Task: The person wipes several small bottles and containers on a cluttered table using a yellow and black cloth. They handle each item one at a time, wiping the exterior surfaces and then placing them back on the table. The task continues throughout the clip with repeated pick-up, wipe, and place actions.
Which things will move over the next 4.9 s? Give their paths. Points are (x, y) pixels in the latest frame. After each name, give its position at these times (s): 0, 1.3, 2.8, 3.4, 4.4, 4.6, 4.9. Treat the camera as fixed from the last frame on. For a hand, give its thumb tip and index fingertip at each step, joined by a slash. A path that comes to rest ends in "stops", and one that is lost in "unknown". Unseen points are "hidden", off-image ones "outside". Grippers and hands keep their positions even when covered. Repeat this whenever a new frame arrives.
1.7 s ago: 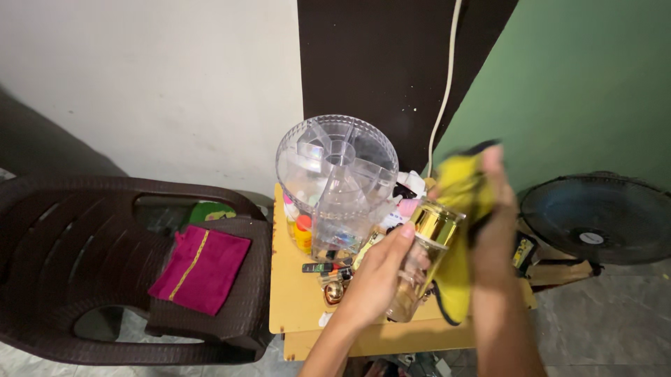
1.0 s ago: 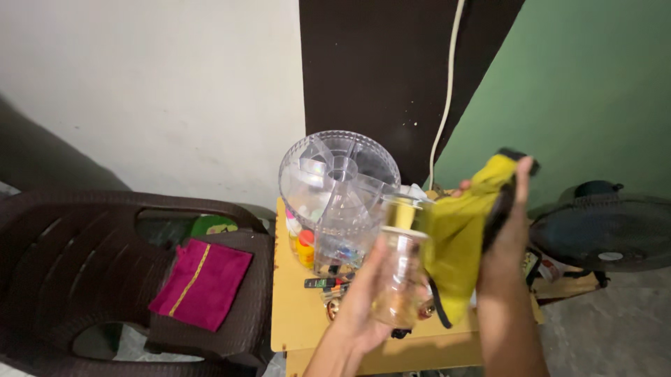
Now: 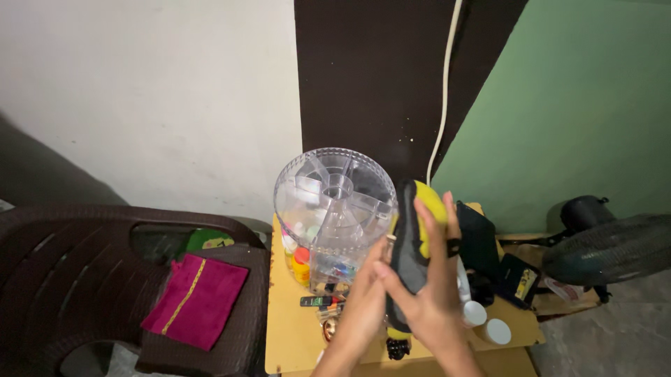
yellow and black cloth: (415, 249) (407, 268) (455, 278) (449, 271) (441, 272) (443, 279) (440, 280)
clear bottle with gold cap: (390, 262) (388, 249) (342, 248) (344, 240) stops
amber perfume bottle with gold cap: (330, 329) (330, 329) (330, 329) (330, 329) (330, 321) (319, 319) (349, 295)
left hand: (395, 249)/(404, 231) (374, 238)/(388, 229) (340, 251)/(327, 241) (357, 255)/(333, 257) (333, 331)/(321, 306) (325, 322)/(304, 306) (327, 291)/(337, 277)
right hand: (387, 256)/(432, 206) (442, 225)/(426, 194) (489, 216)/(475, 220) (472, 209)/(456, 220) (472, 216)/(451, 226) (471, 220)/(454, 229) (469, 222)/(428, 228)

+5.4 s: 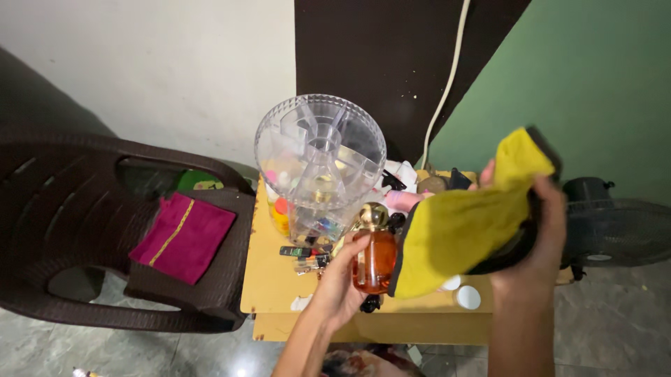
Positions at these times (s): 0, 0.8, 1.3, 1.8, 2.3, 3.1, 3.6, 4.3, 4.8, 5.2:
yellow and black cloth: (474, 222) (434, 201) (458, 214) (451, 208) (475, 189) (448, 169) (423, 182) (473, 212) (410, 193) (432, 176)
amber perfume bottle with gold cap: (373, 254) (408, 254) (398, 268) (398, 256) (389, 218) (395, 230) (394, 235) (380, 207) (389, 251) (380, 205)
left hand: (360, 234)/(375, 231) (401, 217)/(413, 207) (398, 222)/(420, 220) (387, 202)/(422, 235) (363, 172)/(419, 197) (383, 191)/(404, 192) (383, 196)/(404, 181) (348, 187)/(372, 167) (389, 200)/(405, 190) (371, 177)/(386, 164)
right hand: (538, 188)/(499, 162) (456, 187)/(443, 185) (454, 218)/(440, 168) (447, 212)/(446, 166) (504, 164)/(465, 145) (477, 139)/(439, 144) (417, 166)/(418, 167) (498, 182)/(462, 182) (406, 173)/(411, 171) (424, 193)/(417, 169)

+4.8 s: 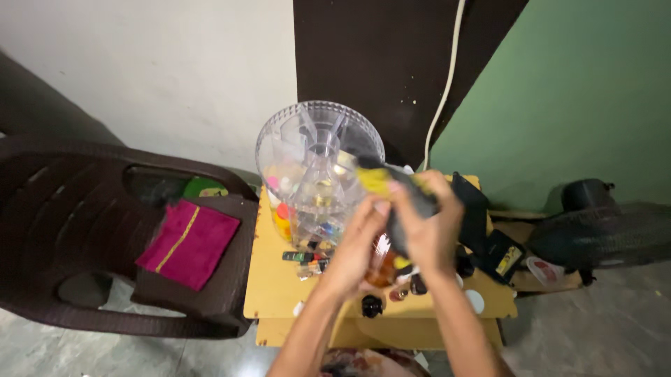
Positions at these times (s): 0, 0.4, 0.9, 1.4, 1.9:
yellow and black cloth: (401, 201) (419, 184) (465, 190) (383, 210) (383, 222)
amber perfume bottle with gold cap: (382, 258) (372, 213) (399, 223) hidden hidden
left hand: (382, 209)/(397, 199) (363, 187)/(378, 174) (370, 200)/(393, 189) (385, 207)/(393, 179) (372, 191)/(383, 172)
right hand: (396, 182)/(402, 180) (412, 200)/(406, 178) (488, 169)/(458, 165) (373, 218)/(402, 181) (383, 222)/(399, 192)

